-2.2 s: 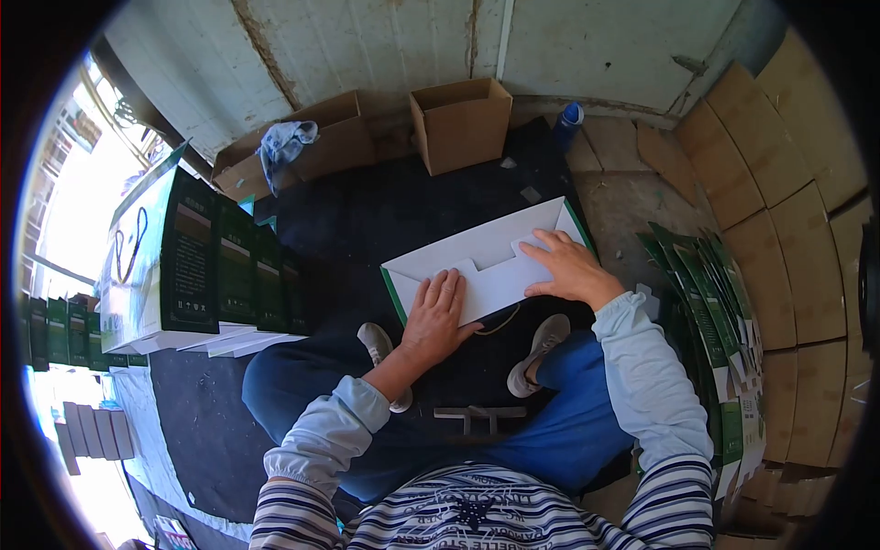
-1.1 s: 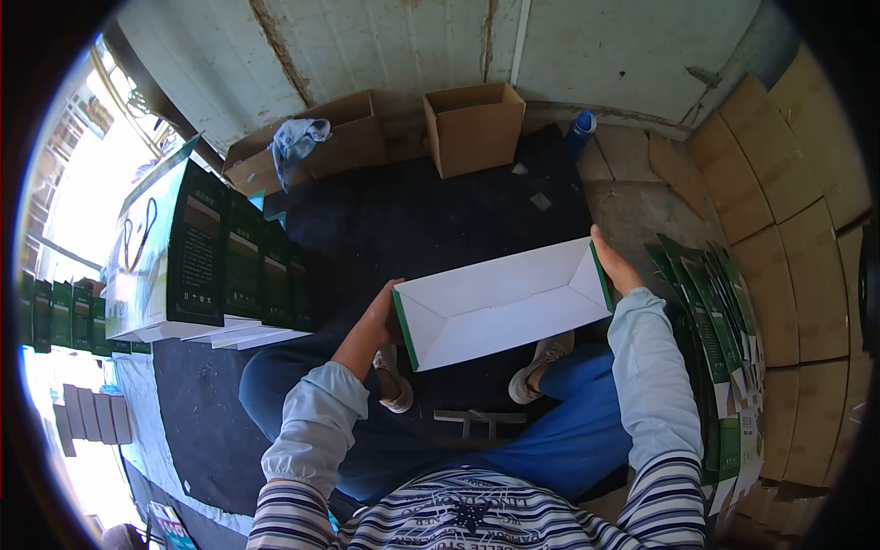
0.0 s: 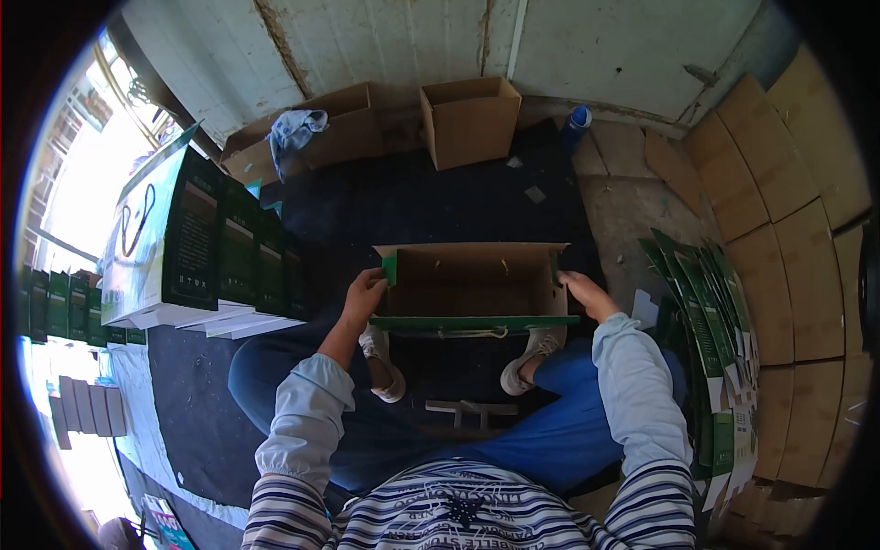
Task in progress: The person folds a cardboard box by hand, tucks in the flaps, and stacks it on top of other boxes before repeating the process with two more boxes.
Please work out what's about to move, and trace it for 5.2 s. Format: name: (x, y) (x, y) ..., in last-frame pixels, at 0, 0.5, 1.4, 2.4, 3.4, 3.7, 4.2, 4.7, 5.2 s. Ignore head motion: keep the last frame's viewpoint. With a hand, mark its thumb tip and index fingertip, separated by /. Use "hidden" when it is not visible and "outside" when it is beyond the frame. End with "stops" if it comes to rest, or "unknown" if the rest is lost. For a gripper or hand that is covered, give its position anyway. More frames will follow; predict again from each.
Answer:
left hand: (387, 281)/(386, 271) (414, 286)/(400, 277) (396, 288)/(395, 277) (399, 299)/(386, 288) (403, 310)/(380, 288) (402, 309)/(379, 288) (401, 308)/(380, 290) (401, 307)/(381, 290) (416, 306)/(404, 271)
right hand: (557, 270)/(553, 273) (542, 282)/(544, 271) (535, 283)/(540, 261) (521, 299)/(528, 264) (522, 299)/(527, 261) (567, 285)/(581, 277) (543, 302)/(547, 301) (542, 332)/(550, 305) (538, 319)/(556, 292)

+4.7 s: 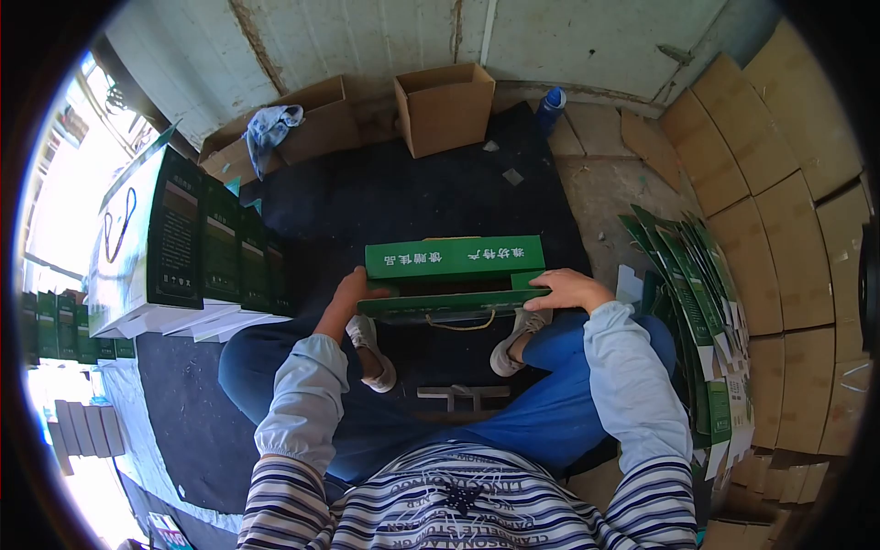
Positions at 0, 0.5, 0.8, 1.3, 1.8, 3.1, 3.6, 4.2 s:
green and white gift box with rope handles: (457, 278) (473, 288) (478, 287) (473, 282) (472, 277) (186, 145) (121, 220) (94, 237)
left hand: (385, 293)/(365, 278) (401, 288)/(387, 254) (417, 321)/(409, 267) (419, 323)/(412, 277) (425, 320)/(413, 267) unknown
right hand: (528, 307)/(534, 281) (523, 295)/(540, 268) (530, 286)/(540, 265) (526, 281)/(533, 272) (524, 277)/(537, 266) (357, 66)/(346, 86) (111, 170)/(137, 165) (126, 208)/(149, 179)

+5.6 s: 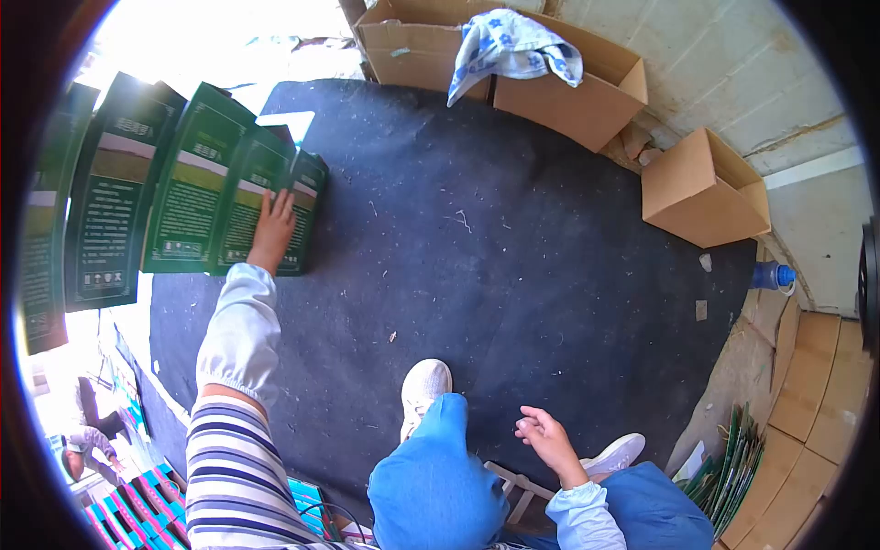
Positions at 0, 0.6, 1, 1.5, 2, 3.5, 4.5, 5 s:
green and white gift box with rope handles: hidden hidden hidden outside outside (708, 540) (689, 538) (685, 520)
stack of assembled green gift boxes: (199, 192) (190, 175) stops
left hand: (287, 228)/(291, 212) (368, 276)/(380, 251) (499, 427)/(504, 390) (640, 502)/(632, 473) (664, 538)/(671, 513) outside (717, 519)/(733, 485) (624, 536)/(680, 496)
right hand: (521, 424)/(521, 410) (520, 467)/(524, 445) outside outside (733, 547)/(738, 545) (771, 516)/(769, 481) (710, 547)/(706, 531) (740, 507)/(742, 489)

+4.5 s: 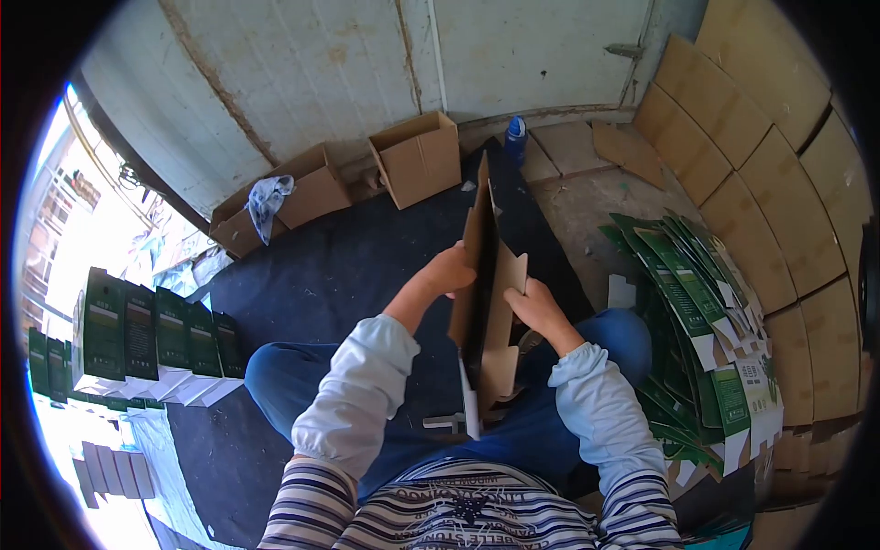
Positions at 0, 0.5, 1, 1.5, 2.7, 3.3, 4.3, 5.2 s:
green and white gift box with rope handles: (487, 302) (460, 297) (447, 298) (465, 298) (470, 299) (418, 289) stops
left hand: (468, 272)/(468, 251) (414, 333)/(413, 287) (419, 324)/(409, 282) (457, 317)/(430, 281) (484, 385)/(474, 365) (388, 347)/(388, 329) (415, 339)/(398, 305) (334, 313)/(340, 319)
right hand: (509, 289)/(505, 288) (499, 251)/(503, 245) (426, 388)/(445, 373) (461, 388)/(465, 380) (493, 227)/(495, 218) (477, 251)/(488, 259) (472, 295)/(462, 258) (495, 212)/(500, 218)

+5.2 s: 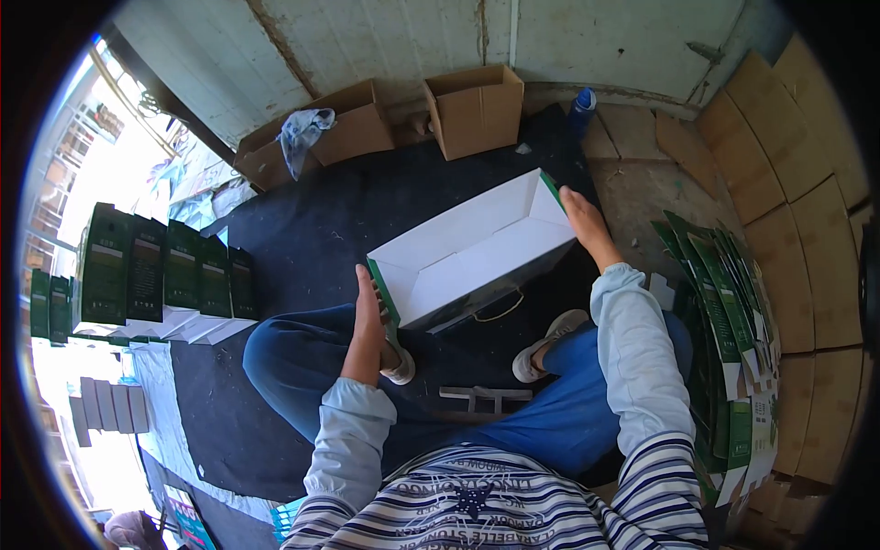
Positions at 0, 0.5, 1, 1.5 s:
green and white gift box with rope handles: (474, 254) (504, 275) (494, 287) (494, 286)
left hand: (368, 269)/(372, 273) (399, 281)/(413, 283) (382, 282)/(398, 281) (415, 283)/(400, 285)
right hand: (567, 188)/(567, 194) (607, 195)/(582, 215) (590, 234)/(575, 237) (565, 260)/(574, 268)

